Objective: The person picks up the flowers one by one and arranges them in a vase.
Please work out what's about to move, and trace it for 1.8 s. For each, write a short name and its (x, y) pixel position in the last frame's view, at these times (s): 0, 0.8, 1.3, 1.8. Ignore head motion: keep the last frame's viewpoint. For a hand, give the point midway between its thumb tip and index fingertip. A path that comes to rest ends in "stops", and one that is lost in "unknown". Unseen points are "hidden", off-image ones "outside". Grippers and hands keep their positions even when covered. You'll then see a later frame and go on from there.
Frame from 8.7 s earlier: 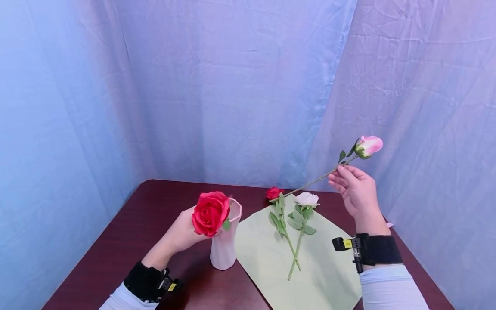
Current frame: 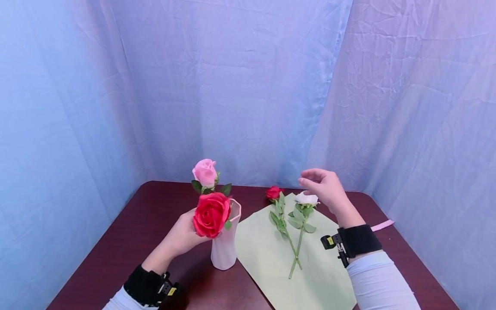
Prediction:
right hand: (300, 178) (291, 198) (286, 210) (284, 215)

